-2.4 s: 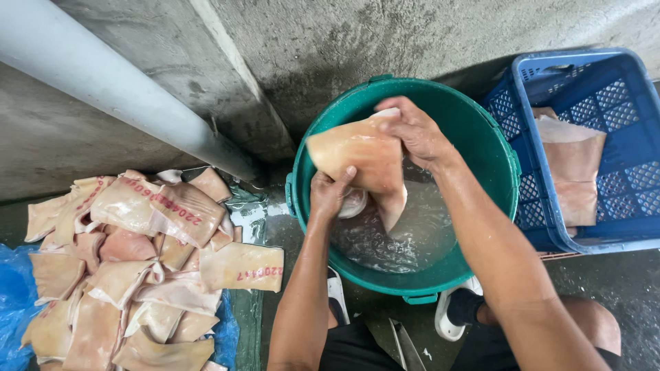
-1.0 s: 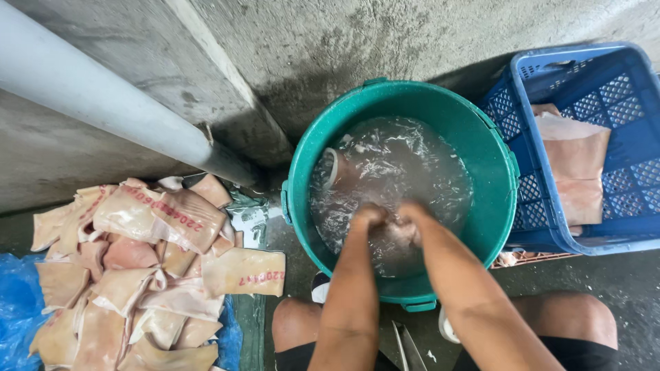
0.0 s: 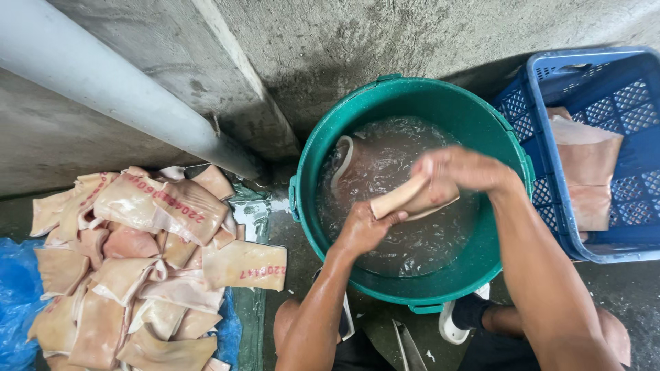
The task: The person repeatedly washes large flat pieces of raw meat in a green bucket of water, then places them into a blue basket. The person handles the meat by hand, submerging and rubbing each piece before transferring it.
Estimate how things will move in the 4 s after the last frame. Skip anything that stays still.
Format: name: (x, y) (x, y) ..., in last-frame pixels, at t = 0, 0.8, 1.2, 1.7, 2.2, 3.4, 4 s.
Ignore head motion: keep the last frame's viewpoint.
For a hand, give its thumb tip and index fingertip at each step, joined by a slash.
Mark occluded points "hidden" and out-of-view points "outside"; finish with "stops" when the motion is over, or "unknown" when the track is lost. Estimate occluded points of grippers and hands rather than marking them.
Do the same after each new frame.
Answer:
stamped pork skin piece: (416, 196) (333, 171) (343, 178) (378, 191) (374, 221) (360, 180) (370, 172)
stamped pork skin piece: (346, 165) (376, 176) (452, 204) (484, 260) (433, 224) (415, 176) (428, 182)
left hand: (406, 217)/(401, 203) (326, 180)/(321, 171) (319, 174)/(314, 163) (360, 171)/(355, 159) (388, 177)/(398, 168) (379, 187)/(359, 165) (390, 179)/(373, 144)
right hand: (419, 172)/(411, 174) (389, 183)/(377, 170) (442, 199)/(418, 186) (481, 257)/(458, 247) (412, 206)/(391, 191) (441, 216)/(433, 175) (413, 202)/(414, 161)

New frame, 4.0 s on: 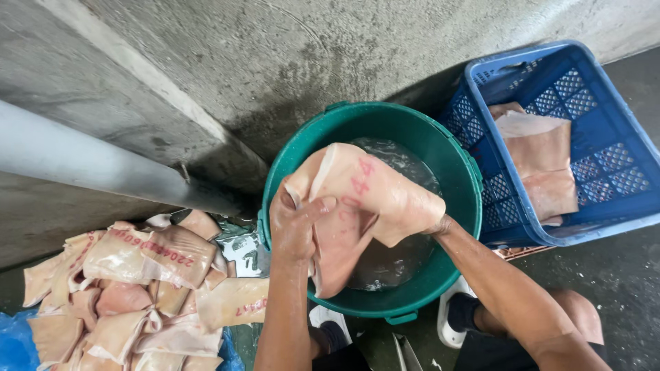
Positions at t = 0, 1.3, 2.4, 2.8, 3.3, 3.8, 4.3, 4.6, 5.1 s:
stamped pork skin piece: (315, 201) (582, 82) (505, 187) (511, 165) (540, 162) (569, 154) (550, 165) stops
stamped pork skin piece: (373, 201) (599, 170) (530, 212) (528, 208) (546, 195) (569, 211) stops
left hand: (332, 205)/(314, 175) (594, 116)/(577, 80) (515, 193)/(506, 181) (516, 181)/(520, 164) (540, 162)/(535, 159) (589, 116)/(586, 110) (539, 169)/(544, 133) (529, 186)/(534, 154) (571, 160)/(575, 129)
right hand: (371, 219)/(365, 181) (545, 211)/(540, 207) (529, 225)/(521, 233) (518, 219)/(538, 225) (537, 199)/(544, 207) (584, 183)/(576, 174) (486, 209)/(477, 215) (492, 209)/(485, 215) (563, 172)/(587, 160)

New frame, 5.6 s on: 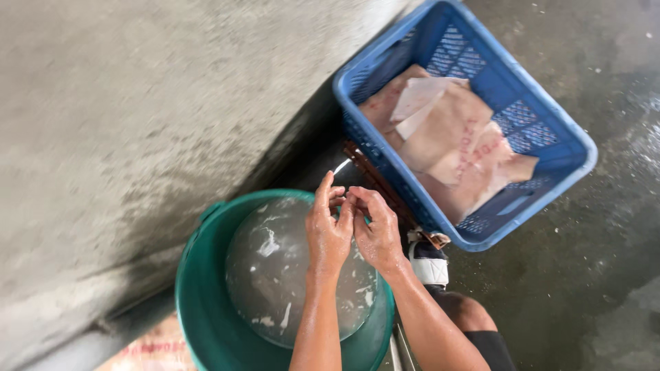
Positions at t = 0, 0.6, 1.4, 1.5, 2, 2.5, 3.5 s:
pale pork skin piece: hidden hidden hidden hidden (298, 337) (273, 358) (303, 315)
left hand: (351, 200)/(331, 172) (273, 282)/(267, 263) (273, 330)/(264, 305) (273, 329)/(254, 304) (263, 339)/(257, 319) (227, 320)/(249, 305) (288, 307)/(278, 283)
right hand: (355, 208)/(352, 188) (287, 270)/(278, 249) (329, 234)/(329, 223) (318, 237)/(316, 225) (275, 325)/(267, 314) (266, 368)/(252, 306) (274, 269)/(274, 269)

